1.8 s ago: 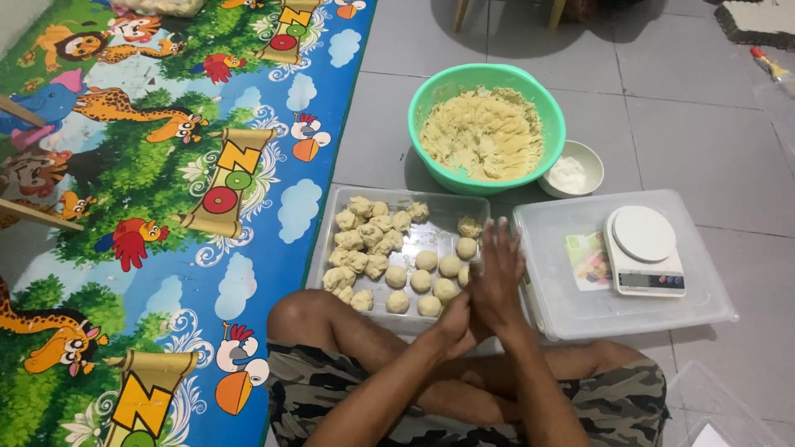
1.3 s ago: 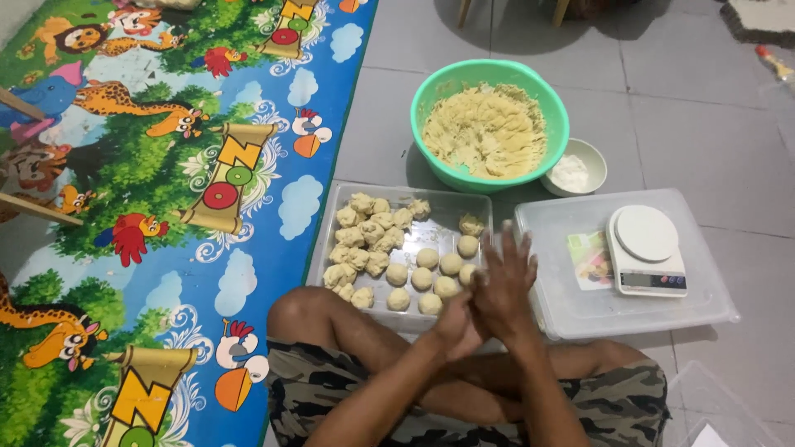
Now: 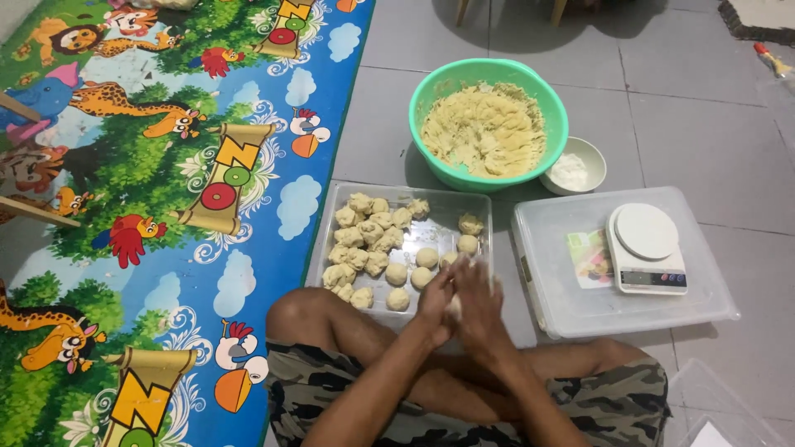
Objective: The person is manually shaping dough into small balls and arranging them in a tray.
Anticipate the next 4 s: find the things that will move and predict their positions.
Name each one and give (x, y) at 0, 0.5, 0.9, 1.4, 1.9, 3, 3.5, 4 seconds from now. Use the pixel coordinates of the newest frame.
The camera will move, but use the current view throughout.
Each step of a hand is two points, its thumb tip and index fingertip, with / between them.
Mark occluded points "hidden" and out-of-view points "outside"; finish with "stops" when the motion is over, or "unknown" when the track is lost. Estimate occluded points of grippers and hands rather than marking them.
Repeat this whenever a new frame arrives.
left hand: (448, 262)/(468, 259) (427, 249)/(458, 239) (426, 250)/(457, 243) (428, 248)/(460, 237) (438, 257)/(468, 249) (491, 304)/(516, 304) (484, 307)/(521, 304) (487, 300)/(521, 290)
right hand: (449, 303)/(458, 264) (433, 316)/(434, 275) (428, 326)/(440, 276) (409, 343)/(423, 283) (448, 296)/(453, 256) (476, 292)/(492, 240) (472, 309)/(490, 256) (466, 327)/(459, 276)

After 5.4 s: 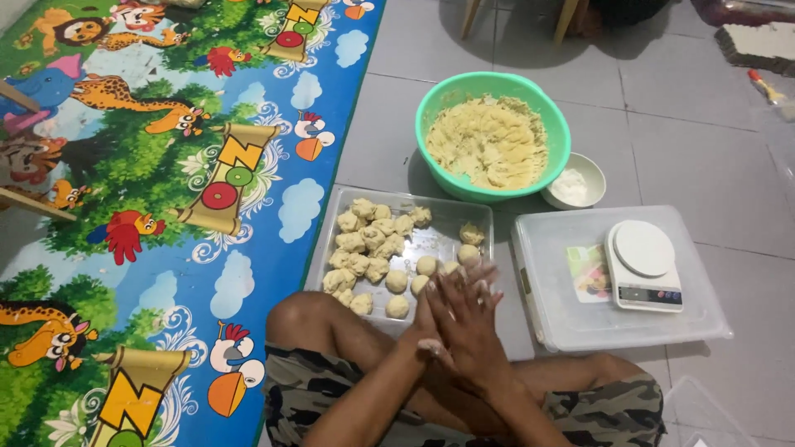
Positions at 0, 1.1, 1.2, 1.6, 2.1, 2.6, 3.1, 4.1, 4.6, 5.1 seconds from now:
smooth dough ball: hidden hidden hidden (470, 287) (433, 243) (427, 247) stops
lump of dough: (472, 233) (472, 233) (472, 233) (472, 233) (472, 233) hidden hidden (442, 249) (426, 266) (435, 274)
left hand: (439, 271)/(478, 264) (443, 306)/(484, 273) (448, 272)/(482, 265) (451, 286)/(452, 261) (355, 223)/(369, 219) (357, 224)/(370, 220) (360, 225)/(374, 221) (422, 249)/(429, 249) (440, 260)/(444, 258) (431, 251)/(445, 265)
right hand: (426, 332)/(432, 283) (430, 347)/(438, 291) (436, 340)/(443, 294) (479, 268)/(464, 269) (429, 256)/(426, 237) (455, 236)/(449, 229) (455, 234)/(458, 237) (440, 264)/(450, 241) (459, 280)/(461, 259) (444, 286)/(454, 261)

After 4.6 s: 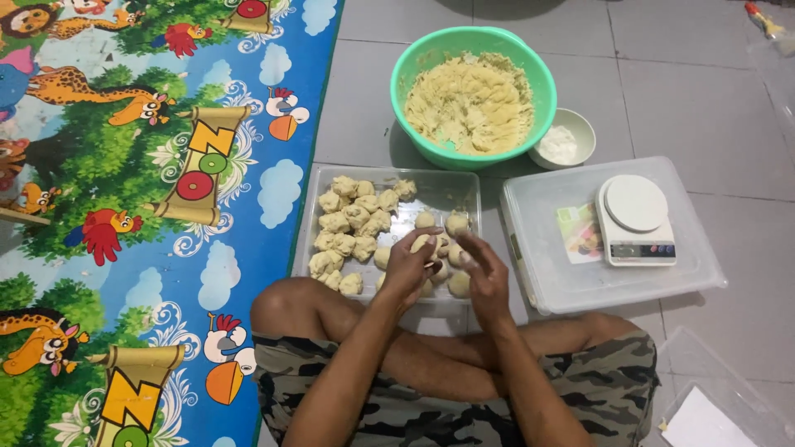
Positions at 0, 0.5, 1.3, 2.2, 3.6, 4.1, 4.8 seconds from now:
lump of dough: (422, 245) (432, 254) (477, 262) (424, 257) (479, 279) (436, 278) (460, 281)
left hand: (438, 237)/(441, 233) (428, 228)/(443, 241) (420, 228)/(431, 225) (421, 234)/(416, 249) (464, 254)/(461, 243) (432, 233)/(436, 269) (453, 250)/(453, 239)
right hand: (458, 256)/(460, 234) (444, 264)/(452, 236) (488, 243)/(488, 252) (424, 295)/(431, 248) (496, 245)/(485, 268) (454, 271)/(457, 240) (465, 250)/(466, 267)

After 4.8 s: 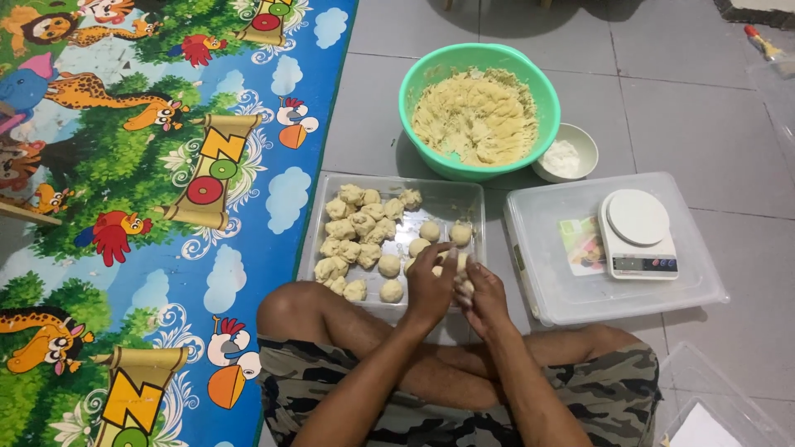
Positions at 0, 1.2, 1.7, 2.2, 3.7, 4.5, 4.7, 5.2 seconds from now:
lump of dough: (463, 284) (442, 276) (470, 285) (446, 273) hidden hidden hidden (466, 292)
left hand: (456, 255)/(457, 245) (439, 235)/(440, 264) (491, 280)/(478, 250) (437, 242)/(452, 258) (474, 265)/(471, 265) (440, 242)/(447, 273) (469, 259)/(472, 278) (459, 257)/(462, 252)
right hand: (468, 256)/(468, 273) (459, 272)/(458, 246) (487, 253)/(466, 263) (448, 283)/(457, 246) (490, 256)/(455, 258) (497, 261)/(476, 248) (484, 262)/(460, 259) (470, 258)/(463, 280)

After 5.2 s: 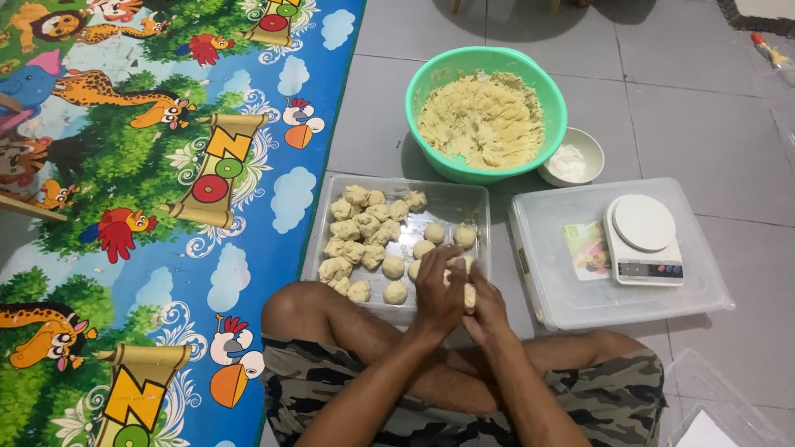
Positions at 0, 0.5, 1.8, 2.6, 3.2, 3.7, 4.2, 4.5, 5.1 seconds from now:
lump of dough: (468, 294) (449, 289) (452, 285) (477, 294) (456, 282) (477, 297) (453, 285) (468, 297) (473, 285)
left hand: (462, 259)/(464, 253) (437, 245)/(456, 267) (451, 248)/(456, 267) (472, 263)/(467, 256) (453, 248)/(459, 281) (480, 267)/(476, 256) (436, 250)/(458, 263) (461, 257)/(464, 290) (466, 261)/(470, 269)
right hand: (473, 260)/(465, 282) (487, 272)/(468, 253) (460, 272)/(469, 252) (477, 262)/(479, 277) (484, 265)/(465, 253) (484, 259)/(470, 270) (457, 293)/(459, 255) (482, 266)/(463, 261) (481, 265)/(468, 270)

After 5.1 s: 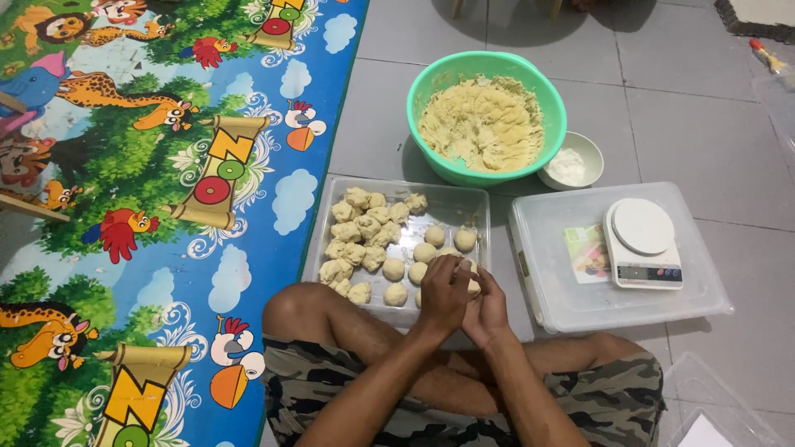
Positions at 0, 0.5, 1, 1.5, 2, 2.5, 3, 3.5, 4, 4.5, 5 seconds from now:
lump of dough: (473, 287) (475, 296) (457, 291) (458, 293) (459, 294) (459, 289) (460, 285) (462, 287) (457, 288) (452, 289) (442, 290)
left hand: (467, 262)/(470, 271) (467, 264)/(469, 269) (455, 252)/(455, 285) (490, 280)/(477, 255) (449, 249)/(469, 270) (488, 277)/(484, 274) (455, 256)/(463, 266) (453, 257)/(460, 285) (430, 253)/(454, 246) (434, 252)/(465, 249) (426, 245)/(443, 234)
right hand: (481, 267)/(469, 272) (492, 264)/(483, 288) (497, 270)/(473, 259) (486, 270)/(468, 275) (455, 284)/(450, 274) (488, 273)/(467, 269) (458, 279)/(458, 261) (459, 282)/(461, 261) (438, 304)/(438, 259) (452, 282)/(457, 249) (446, 289)/(446, 254)

